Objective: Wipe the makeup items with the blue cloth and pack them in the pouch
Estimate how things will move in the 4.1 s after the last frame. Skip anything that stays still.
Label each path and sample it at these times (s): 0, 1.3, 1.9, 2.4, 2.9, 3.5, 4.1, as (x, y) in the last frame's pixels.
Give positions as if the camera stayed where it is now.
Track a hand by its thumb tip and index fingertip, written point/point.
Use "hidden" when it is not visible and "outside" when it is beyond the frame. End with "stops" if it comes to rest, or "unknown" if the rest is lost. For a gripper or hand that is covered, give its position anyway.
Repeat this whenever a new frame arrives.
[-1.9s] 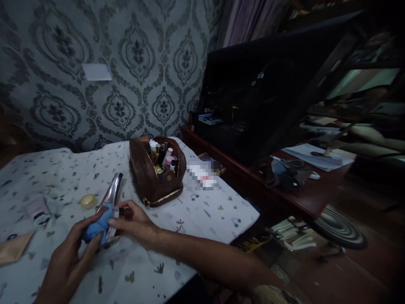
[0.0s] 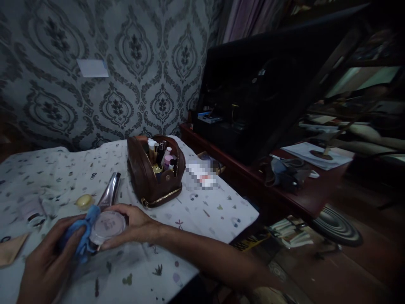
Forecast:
blue cloth: (81, 235) (80, 234) (83, 235) (124, 187) (144, 161) (140, 163) (140, 163)
round pink compact: (108, 227) (101, 222) (101, 226) (164, 184) (193, 153) (155, 159) hidden
left hand: (81, 227)/(84, 221) (103, 237)/(96, 212) (102, 239)/(91, 213) (124, 194)/(134, 177) (137, 178)/(155, 162) (135, 177)/(150, 165) (136, 176)/(150, 165)
right hand: (99, 259)/(100, 215) (95, 244)/(99, 210) (97, 234)/(98, 218) (166, 186)/(170, 192) (196, 151)/(193, 155) (154, 158)/(155, 160) (155, 175)/(148, 172)

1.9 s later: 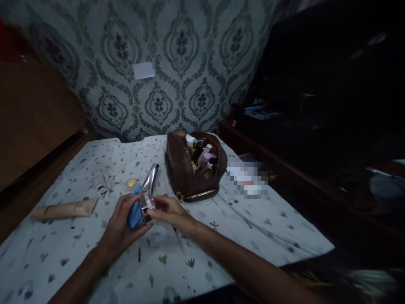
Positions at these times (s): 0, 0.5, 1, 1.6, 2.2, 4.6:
blue cloth: (135, 210) (169, 178) (186, 156) (181, 158) (182, 158) (186, 156)
round pink compact: (147, 207) (208, 182) (244, 154) (196, 155) hidden hidden
left hand: (147, 218)/(141, 194) (168, 184)/(177, 170) (178, 171)/(197, 159) (176, 170)/(192, 161) (177, 169)/(192, 161) (178, 170)/(197, 157)
right hand: (146, 213)/(145, 200) (211, 184)/(214, 192) (248, 151)/(244, 156) (195, 154)/(196, 156) (194, 172)/(187, 168) (213, 171)/(214, 181)

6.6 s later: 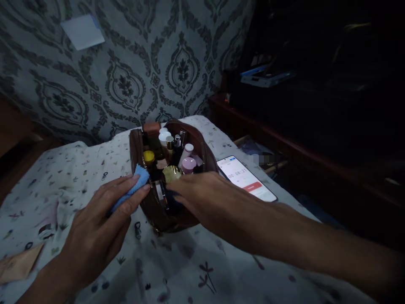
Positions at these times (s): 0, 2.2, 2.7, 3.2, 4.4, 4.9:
blue cloth: (133, 187) (129, 188) (130, 186) (121, 187) (90, 242) (122, 212)
left hand: (128, 210)/(149, 188) (121, 212)/(145, 190) (120, 211)/(145, 190) (113, 210)/(135, 184) (94, 244)/(105, 216) (126, 221)/(146, 200)

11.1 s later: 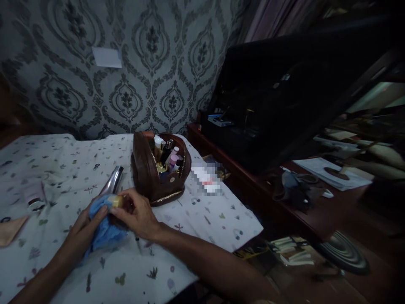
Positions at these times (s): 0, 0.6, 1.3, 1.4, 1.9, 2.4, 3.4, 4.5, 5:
blue cloth: (104, 224) (105, 222) (138, 172) (139, 174) (140, 178) (137, 179) (136, 178) (80, 191) (104, 193)
small yellow jar: (116, 203) (118, 202) (185, 147) (183, 146) hidden hidden hidden hidden hidden
shiny metallic tube: (113, 182) (113, 182) (113, 182) (113, 182) (113, 182) (113, 182) (113, 182) (113, 182) (113, 191)
left hand: (109, 203)/(113, 200) (108, 204)/(108, 208) (138, 174)/(156, 161) (139, 175)/(155, 162) (139, 175)/(155, 161) (139, 176)/(153, 162) (138, 177)/(152, 162) (84, 189)/(86, 182) (112, 193)/(108, 184)
right hand: (108, 211)/(115, 199) (104, 212)/(117, 201) (184, 152)/(190, 142) (182, 150)/(187, 143) (150, 155)/(143, 153) (142, 157)/(138, 157) (149, 160)/(144, 154) (116, 198)/(111, 190) (117, 196)/(114, 187)

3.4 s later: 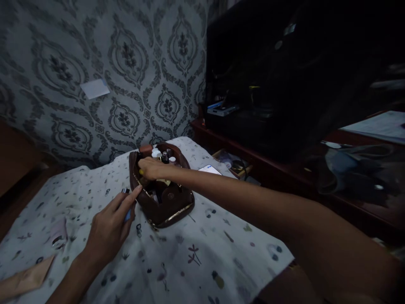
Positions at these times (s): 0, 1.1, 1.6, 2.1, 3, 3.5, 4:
blue cloth: (127, 209) (89, 226) (111, 223) (107, 236) (78, 268) (97, 232) (105, 225)
shiny metallic tube: (124, 202) (124, 202) (127, 215) (129, 221) (120, 261) (129, 242) (132, 229)
left hand: (131, 206)/(142, 186) (91, 224)/(95, 215) (118, 222)/(114, 212) (117, 229)/(118, 218) (90, 223)/(100, 228) (90, 219)/(106, 214) (106, 224)/(115, 218)
right hand: (146, 180)/(141, 175) (124, 227)/(118, 218) (123, 225)/(121, 215) (116, 218)/(115, 220) (94, 269)/(95, 270) (102, 243)/(108, 239) (109, 234)/(117, 221)

